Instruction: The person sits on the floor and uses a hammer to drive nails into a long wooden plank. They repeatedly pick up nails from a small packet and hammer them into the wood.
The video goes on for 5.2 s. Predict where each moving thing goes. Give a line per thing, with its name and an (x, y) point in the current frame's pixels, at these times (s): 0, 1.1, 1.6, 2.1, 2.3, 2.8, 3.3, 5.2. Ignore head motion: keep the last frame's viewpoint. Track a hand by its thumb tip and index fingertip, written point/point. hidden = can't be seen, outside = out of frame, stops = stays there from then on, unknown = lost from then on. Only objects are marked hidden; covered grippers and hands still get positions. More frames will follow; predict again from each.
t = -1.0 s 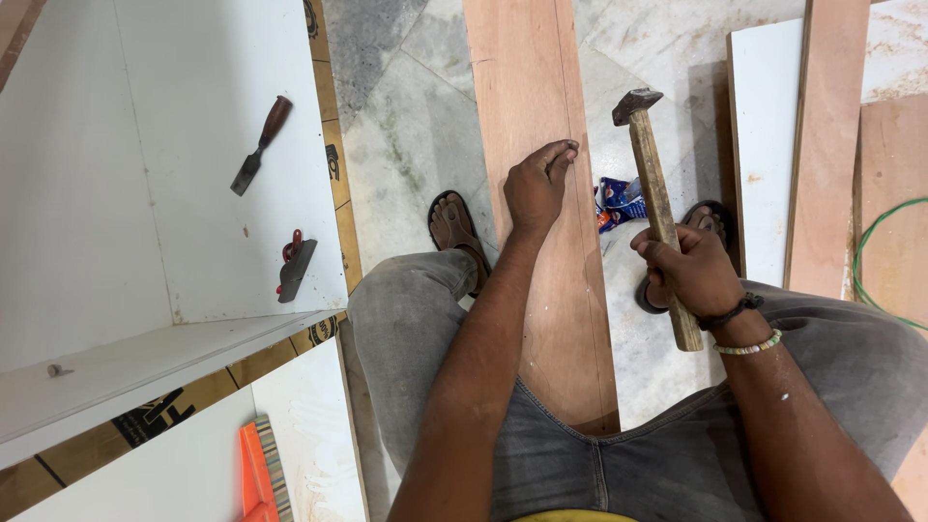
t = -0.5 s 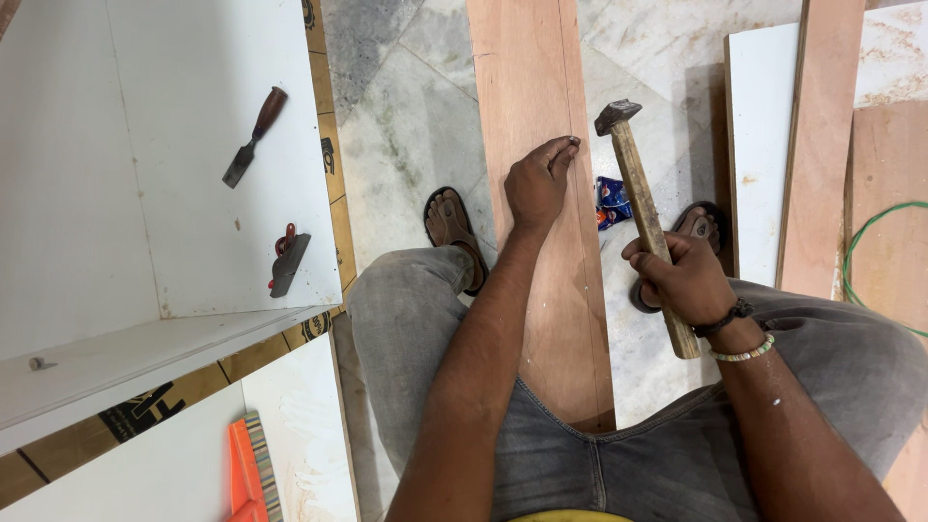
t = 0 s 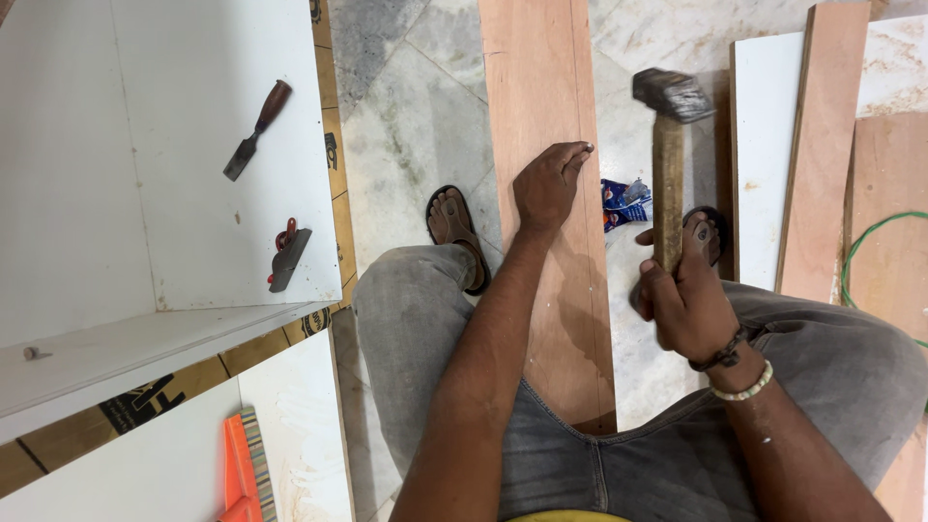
wooden-handled hammer: (667, 196) (624, 229) (637, 219) (625, 228) (653, 196) (677, 187) (705, 251) (633, 232)
left hand: (586, 154)/(582, 148) (582, 161)/(579, 155) (585, 168)/(579, 157) (582, 219)/(576, 200) stops
right hand: (645, 264)/(640, 247) (627, 271)/(638, 252) (632, 279)/(632, 269) (613, 261)/(620, 272) (654, 253)/(646, 259) (668, 256)/(659, 271) (703, 260)/(691, 279) (628, 255)/(633, 264)

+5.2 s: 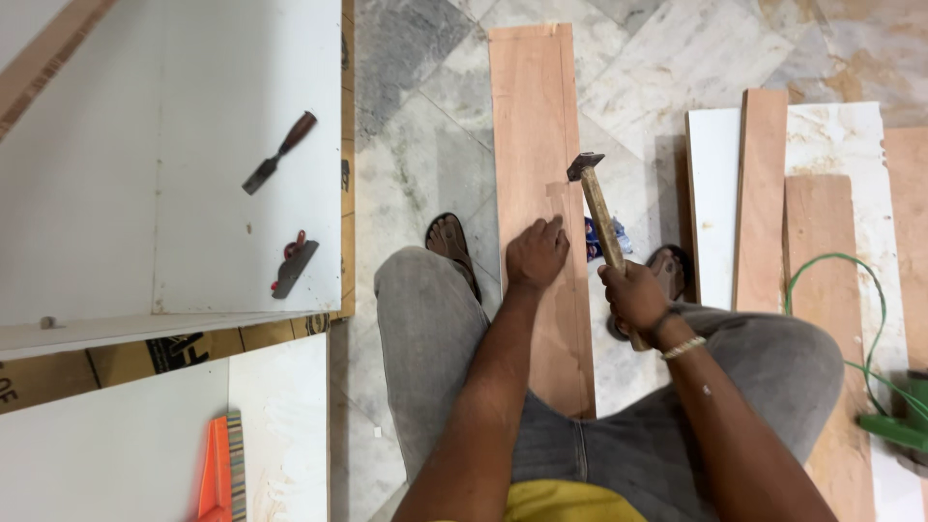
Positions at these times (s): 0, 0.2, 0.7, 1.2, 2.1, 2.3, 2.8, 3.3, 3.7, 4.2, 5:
wooden-handled hammer: (608, 239) (703, 142) (706, 153) (738, 171) (712, 195) (679, 245) (650, 244) (624, 243) (731, 222) (679, 249) (650, 252)
left hand: (562, 233)/(557, 218) (562, 232)/(557, 218) (462, 207)/(466, 204) (520, 203)/(518, 205) (561, 209)/(560, 216) (561, 210)/(561, 219) (559, 205)/(562, 222) (489, 179)/(525, 197) (476, 195)/(513, 210) (576, 194)/(582, 198) (506, 226)/(494, 231)
right hand: (603, 258)/(608, 267) (670, 235)/(665, 250) (673, 236)/(669, 253) (673, 256)/(670, 280) (654, 265)/(648, 279) (611, 267)/(617, 284) (610, 277)/(615, 305) (620, 258)/(617, 268) (644, 247)/(638, 253) (651, 294)/(652, 309) (640, 288)/(638, 297)

